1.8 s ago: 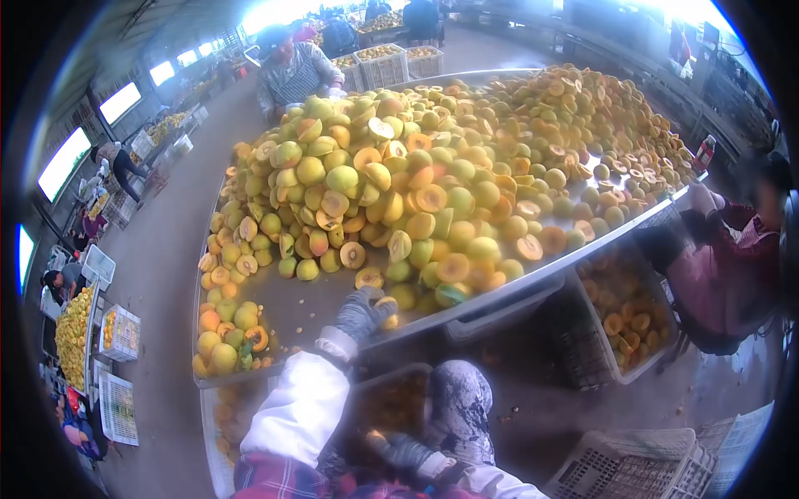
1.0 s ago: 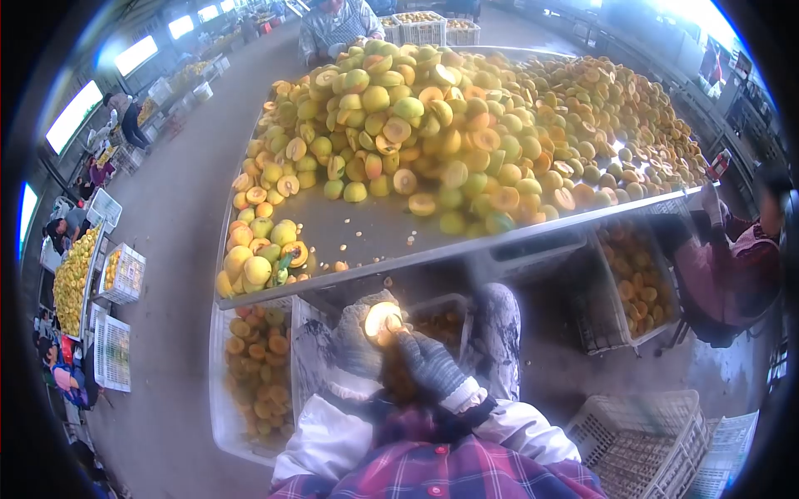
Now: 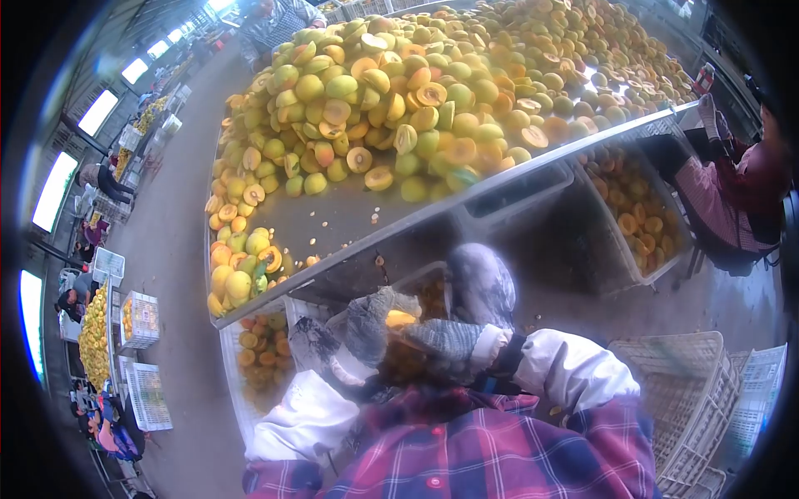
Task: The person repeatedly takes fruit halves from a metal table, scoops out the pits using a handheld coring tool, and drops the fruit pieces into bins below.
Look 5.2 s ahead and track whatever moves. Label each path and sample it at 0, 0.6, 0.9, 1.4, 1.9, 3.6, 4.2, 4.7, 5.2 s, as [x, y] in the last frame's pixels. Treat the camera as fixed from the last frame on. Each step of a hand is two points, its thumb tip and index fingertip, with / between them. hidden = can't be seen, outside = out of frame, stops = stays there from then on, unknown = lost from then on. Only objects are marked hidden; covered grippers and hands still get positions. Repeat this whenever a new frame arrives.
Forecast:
handheld coring tool: [397, 327] [383, 345] [386, 373] [398, 347] [398, 337] [392, 311] [392, 332] [392, 367] [397, 340]
yellow peach half: [399, 319] [322, 334] hidden hidden hidden hidden hidden hidden hidden
yellow peach half: [378, 178] [378, 178] [378, 178] [382, 175] [331, 216] [390, 297] [395, 318] [270, 354] hidden
left hand: [396, 294]/[409, 302] [300, 303]/[322, 305] [237, 376]/[226, 376] [390, 171]/[370, 170] [320, 195]/[342, 197] [364, 259]/[396, 275] [372, 310]/[375, 293] [257, 337]/[242, 340] [363, 155]/[355, 130]
right hand: [415, 329]/[397, 334] [385, 350]/[380, 364] [387, 367]/[396, 379] [394, 342]/[391, 351] [397, 341]/[393, 335] [390, 337]/[386, 333] [405, 334]/[388, 334] [388, 361]/[401, 391] [394, 343]/[387, 355]

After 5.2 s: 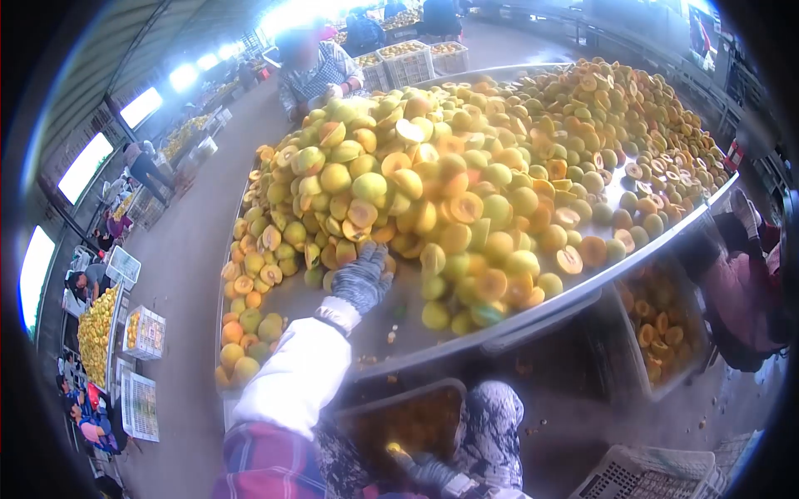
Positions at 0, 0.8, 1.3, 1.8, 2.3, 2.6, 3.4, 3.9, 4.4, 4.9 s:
handheld coring tool: [398, 453] [383, 450] [353, 483] [381, 445] [386, 455] [391, 453] [388, 473] [388, 476] outside [379, 467]
yellow peach half: [385, 263] [335, 378] [350, 426] [369, 432] [379, 438] [385, 439] [387, 449] [386, 449] [391, 452] hidden
left hand: [387, 271]/[380, 241] [302, 362]/[332, 363] [315, 417]/[341, 410] [336, 419]/[364, 420] [372, 437]/[377, 429] [366, 437]/[379, 430] [369, 430]/[395, 446] [363, 432]/[393, 445] [370, 421]/[401, 428] [252, 391]/[241, 385]
right hand: [395, 457]/[387, 463] [388, 455]/[375, 447] outside/[345, 484] [388, 467]/[380, 455] [388, 492]/[383, 458] [387, 471]/[382, 459] [381, 490]/[372, 483] [383, 485]/[378, 485] outside/[379, 475] [376, 462]/[385, 478]

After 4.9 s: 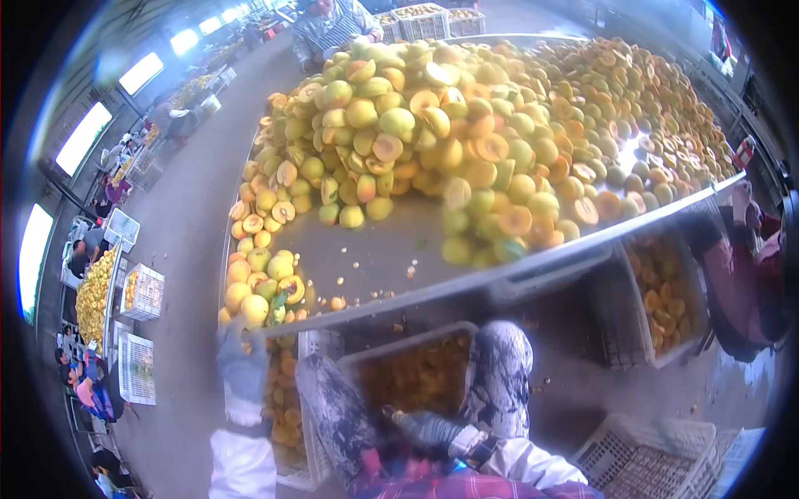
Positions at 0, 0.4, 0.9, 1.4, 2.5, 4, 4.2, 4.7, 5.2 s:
handheld coring tool: [392, 413] [412, 397] [407, 397] [400, 392] [410, 359] [417, 401] [423, 402] [425, 376] [427, 394]
yellow peach half: [380, 208] [377, 224] [375, 244] [323, 331] [384, 374] [413, 397] [421, 412] [428, 361] [431, 383]
left hand: [261, 328]/[248, 323] [399, 217]/[392, 195] [381, 243]/[373, 228] [288, 305]/[319, 302] [382, 365]/[382, 346] [394, 382]/[397, 372] [402, 396]/[417, 387] [409, 331]/[428, 335] [431, 351]/[444, 352]
right hand: [391, 406]/[396, 427] [417, 394]/[406, 399] [416, 395]/[406, 399] [402, 395]/[389, 387] [401, 364]/[394, 358] [410, 425]/[412, 390] [414, 422]/[416, 391] [419, 385]/[409, 385] [438, 410]/[418, 420]

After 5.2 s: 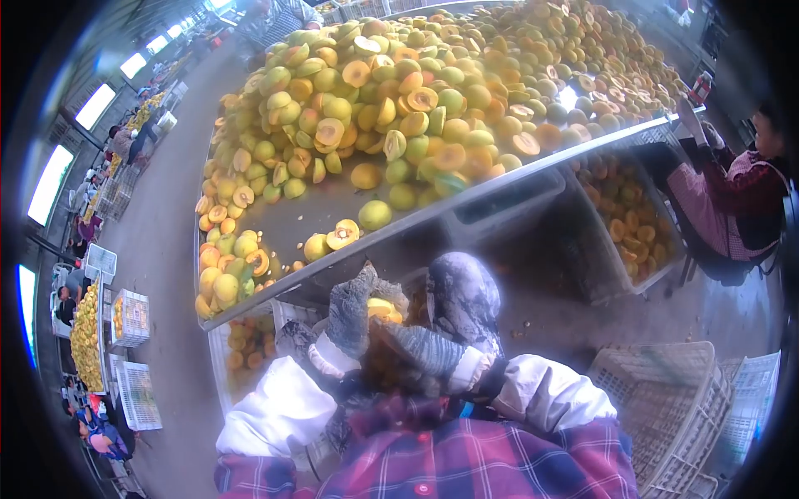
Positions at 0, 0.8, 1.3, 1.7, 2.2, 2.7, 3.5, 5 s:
handheld coring tool: [381, 323] [381, 372] [374, 352] [374, 353] [384, 278] [387, 299] [377, 327] [379, 333]
yellow peach half: [383, 312] [263, 379] hidden hidden hidden hidden hidden hidden
yellow peach half: [343, 235] [343, 235] [345, 233] [341, 232] [355, 284] [354, 324] [365, 321] [368, 325]
left hand: [377, 278]/[391, 280] [222, 359]/[243, 356] [342, 227]/[329, 211] [348, 229]/[346, 208] [360, 289]/[360, 269] [342, 319]/[369, 308] [359, 312]/[366, 303] [347, 304]/[358, 300]
right hand: [394, 338]/[378, 352] [376, 393]/[362, 371] [376, 348]/[377, 364] [381, 357]/[373, 352] [370, 290]/[377, 272] [372, 308]/[375, 298] [382, 343]/[376, 327] [373, 381]/[379, 324]

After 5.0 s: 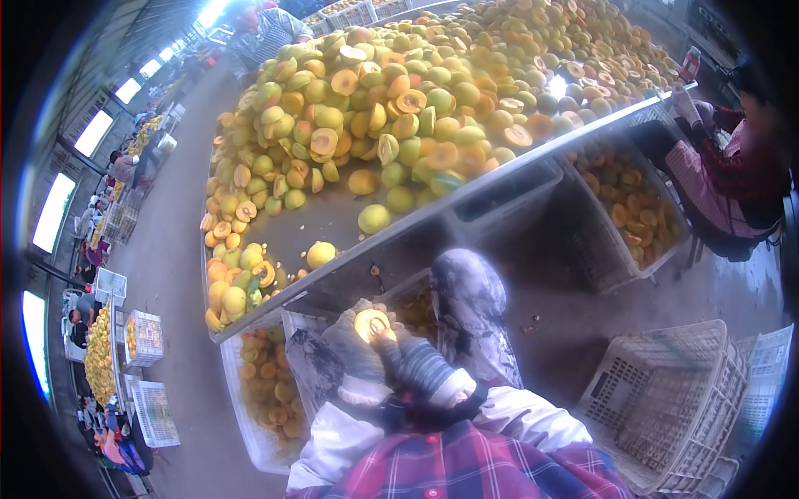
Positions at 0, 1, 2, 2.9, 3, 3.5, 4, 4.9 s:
handheld coring tool: [383, 333] [389, 337] [382, 382] [365, 339] [358, 339] [361, 339] [379, 340] [378, 337]
yellow peach half: [371, 326] [379, 329] [239, 375] hidden hidden hidden hidden hidden
yellow peach half: [321, 254] [321, 254] [321, 254] [305, 307] [315, 315] [341, 336] [373, 331] [371, 328]
left hand: [349, 306]/[360, 301] [383, 321]/[387, 312] [243, 361]/[244, 364] [275, 285]/[304, 280] [281, 295]/[312, 288] [306, 318]/[337, 314] [346, 318]/[359, 317] [372, 320]/[374, 311]
right hand: [379, 381]/[383, 325] [380, 342]/[378, 353] [389, 391]/[377, 374] [367, 348]/[365, 336] [362, 353]/[350, 331] [368, 358]/[356, 340] [375, 355]/[382, 352] [380, 353]/[379, 352]

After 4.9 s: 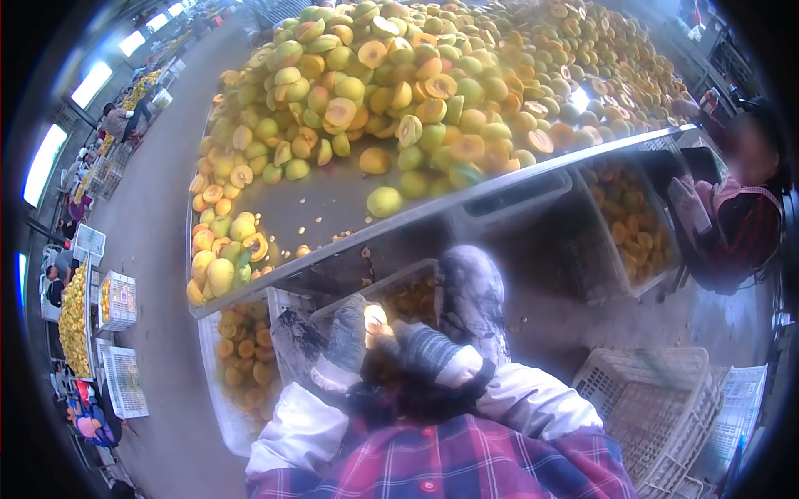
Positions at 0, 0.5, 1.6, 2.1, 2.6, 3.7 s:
handheld coring tool: [382, 329] [365, 351] [378, 338] [377, 369] [376, 372] [369, 309]
yellow peach half: [375, 319] [359, 344] [382, 322] [319, 336] hidden hidden
yellow-green peach half: [383, 201] [383, 201] [383, 201] [383, 201] [383, 201] [332, 292]
left hand: [379, 312]/[380, 302] [338, 308]/[358, 319] [349, 276]/[389, 306] [274, 310]/[312, 310] [239, 320]/[231, 311] [299, 270]/[329, 262]
right hand: [384, 348]/[381, 346] [378, 393]/[360, 376] [385, 350]/[374, 360] [387, 386]/[372, 375] [386, 381]/[368, 370] [374, 331]/[362, 310]

